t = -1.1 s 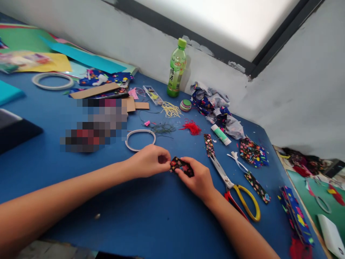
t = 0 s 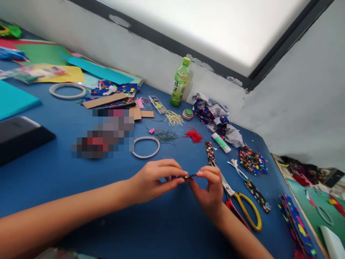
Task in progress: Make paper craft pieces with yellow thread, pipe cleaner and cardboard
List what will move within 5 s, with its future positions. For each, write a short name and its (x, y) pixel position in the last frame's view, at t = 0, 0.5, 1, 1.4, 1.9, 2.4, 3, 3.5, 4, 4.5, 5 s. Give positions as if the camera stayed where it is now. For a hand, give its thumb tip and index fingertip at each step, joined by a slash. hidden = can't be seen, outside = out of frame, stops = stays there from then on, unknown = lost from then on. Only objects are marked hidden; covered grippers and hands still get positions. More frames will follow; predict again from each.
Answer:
cardboard rectangle with floral backing: (189, 177) (179, 181) (181, 181) (183, 182) (186, 185) (179, 177) (185, 179) (178, 178) (173, 187) (163, 186) (151, 154)
black floral fabric piece: (189, 177) (179, 182) (181, 181) (180, 180) (179, 179) (179, 178) (183, 182) (176, 187) (171, 195) (162, 197) (153, 165)
yellow thread loop: hidden hidden hidden hidden hidden hidden hidden (178, 166) (174, 175) (164, 173) (147, 143)
left hand: (181, 180)/(188, 177) (181, 177)/(187, 172) (180, 182)/(189, 176) (179, 187)/(191, 179) (179, 186)/(188, 179) (177, 171)/(185, 164) (178, 181)/(188, 173) (173, 163)/(183, 160) (183, 163)/(187, 172) (168, 143)/(172, 166) (146, 117)/(155, 139)
right hand: (192, 177)/(195, 170) (193, 177)/(187, 173) (193, 179)/(187, 177) (194, 182)/(186, 180) (195, 181)/(189, 182) (191, 176)/(190, 170) (189, 182)/(183, 183) (184, 182)/(178, 182) (177, 189)/(172, 187) (172, 202)/(165, 200) (154, 236)/(154, 231)

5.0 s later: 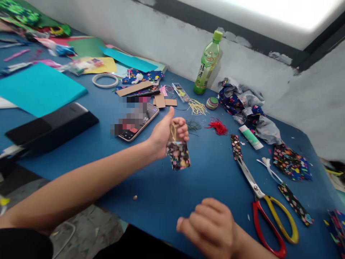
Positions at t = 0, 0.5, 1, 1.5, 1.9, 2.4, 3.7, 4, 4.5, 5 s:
cardboard rectangle with floral backing: (177, 144) (190, 180) (186, 180) (187, 179) (189, 187) (178, 161) (187, 175) (190, 175) (188, 175) (187, 177)
black floral fabric piece: (179, 155) (190, 193) (186, 192) (187, 193) (188, 201) (169, 221) outside (253, 233) outside hidden
yellow thread loop: (174, 132) (187, 170) (184, 168) (187, 168) (190, 169) hidden hidden hidden (196, 165) (198, 168)
left hand: (173, 106)/(182, 129) (193, 140)/(195, 160) (193, 143)/(192, 157) (190, 150)/(195, 159) (193, 149)/(197, 163) (187, 127)/(190, 147) (209, 156)/(211, 159) (213, 170)/(213, 163) (211, 158)/(212, 165) (211, 156)/(214, 168)
right hand: (181, 225)/(181, 219) (175, 207)/(192, 172) (196, 185)/(191, 182) (187, 189)/(184, 185) (193, 185)/(186, 186) (165, 250)/(169, 248) outside outside outside outside

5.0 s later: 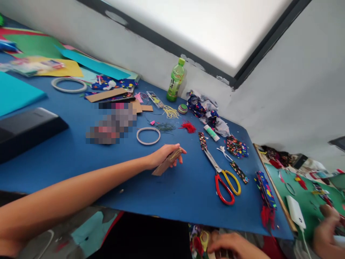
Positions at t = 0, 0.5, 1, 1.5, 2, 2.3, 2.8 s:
cardboard rectangle with floral backing: (167, 163) (173, 162) (179, 156) (179, 156) (181, 154) (182, 148) (187, 147)
yellow thread loop: (174, 155) (175, 152) (181, 146) (181, 147) (185, 145) (185, 138) (192, 138)
left hand: (182, 144)/(186, 154) (176, 139)/(182, 145) (176, 144)/(176, 150) (175, 146)/(176, 150) (180, 149)/(178, 154) (181, 147)/(176, 154) (184, 156)/(183, 158)
right hand: outside/(208, 255) (175, 157)/(171, 158) (181, 153)/(180, 156) (181, 153)/(181, 157) (184, 151)/(182, 154) (182, 152)/(180, 152) (190, 148)/(185, 153)

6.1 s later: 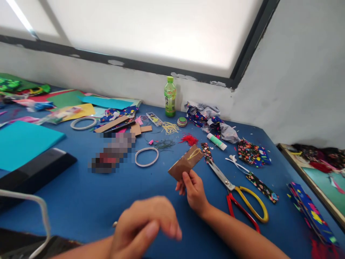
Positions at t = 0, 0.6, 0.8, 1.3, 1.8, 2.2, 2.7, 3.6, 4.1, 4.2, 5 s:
cardboard rectangle with floral backing: (185, 163) (177, 173) (176, 178) (177, 174) (179, 166) (176, 170) (175, 169) (163, 178) (164, 178) stops
yellow thread loop: (194, 154) hidden hidden hidden (183, 152) (179, 156) (178, 155) (156, 168) (158, 164) (158, 164) (161, 162)
left hand: (157, 222)/(182, 238) (177, 169)/(176, 170) (176, 172)/(174, 177) (171, 174)/(173, 172) (164, 181)/(164, 183) (159, 188)/(160, 190) (151, 190)/(162, 190) (158, 194)/(160, 200) (159, 197)/(160, 205) (159, 198)/(161, 205) (159, 202)/(159, 212)
right hand: (183, 171)/(182, 182) (184, 171)/(183, 157) (180, 171)/(181, 162) (181, 177)/(178, 172) (183, 184)/(177, 189) (182, 188)/(175, 193) (181, 188)/(176, 192) (177, 185)/(176, 191) (176, 184)/(175, 191) (177, 183)/(175, 191) (179, 186)/(177, 193)

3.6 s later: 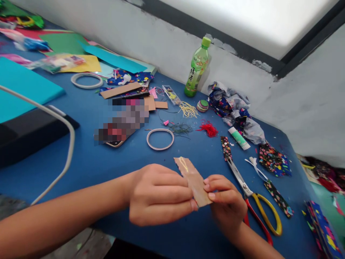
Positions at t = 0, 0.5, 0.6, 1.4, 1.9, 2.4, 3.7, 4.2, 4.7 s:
cardboard rectangle with floral backing: (193, 181) (194, 180) (194, 180) (195, 180) (203, 179) (202, 179) (200, 184) (208, 176) (219, 170)
yellow thread loop: (184, 165) (186, 160) (186, 161) (188, 158) (199, 155) (197, 155) (192, 161) (204, 155) (224, 152)
left hand: (191, 207)/(190, 211) (191, 209)/(189, 216) (191, 209)/(190, 217) (190, 215)/(187, 224) (192, 214)/(193, 217) (189, 218)/(189, 223) (190, 219)/(185, 218) (189, 201)/(197, 203) (198, 185)/(195, 189)
right hand: (210, 194)/(209, 202) (211, 194)/(208, 203) (212, 194)/(208, 203) (212, 197)/(208, 204) (219, 203)/(214, 215) (220, 201)/(216, 210) (217, 208)/(217, 228) (218, 204)/(216, 221) (214, 198)/(206, 207)

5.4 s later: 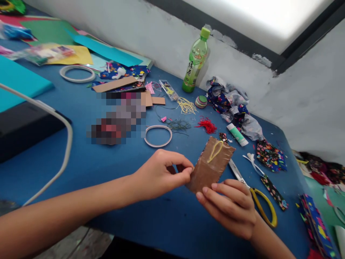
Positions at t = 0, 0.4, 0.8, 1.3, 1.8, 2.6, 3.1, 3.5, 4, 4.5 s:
cardboard rectangle with floral backing: (210, 167) (204, 169) (203, 170) (210, 163) (210, 165) (210, 183) (199, 194) (199, 204) (165, 149) (177, 153)
yellow thread loop: (216, 151) (210, 151) (211, 151) (217, 155) (216, 157) hidden hidden hidden (162, 211) (205, 176)
left hand: (190, 171)/(192, 178) (197, 176)/(190, 190) (195, 172)/(193, 185) (192, 175)/(194, 177) (191, 175)/(197, 174) (196, 194)/(202, 184) (198, 191)/(198, 200) (195, 223)/(200, 210) (149, 131)/(176, 152) (174, 129)/(192, 155)
right hand: (206, 193)/(198, 200) (208, 196)/(199, 195) (215, 183)/(217, 193) (208, 184)/(206, 165) (221, 175)/(235, 155) (224, 176)/(224, 181) (217, 190)/(207, 195) (213, 205)/(200, 209) (173, 217)/(171, 217) (199, 188)/(208, 193)

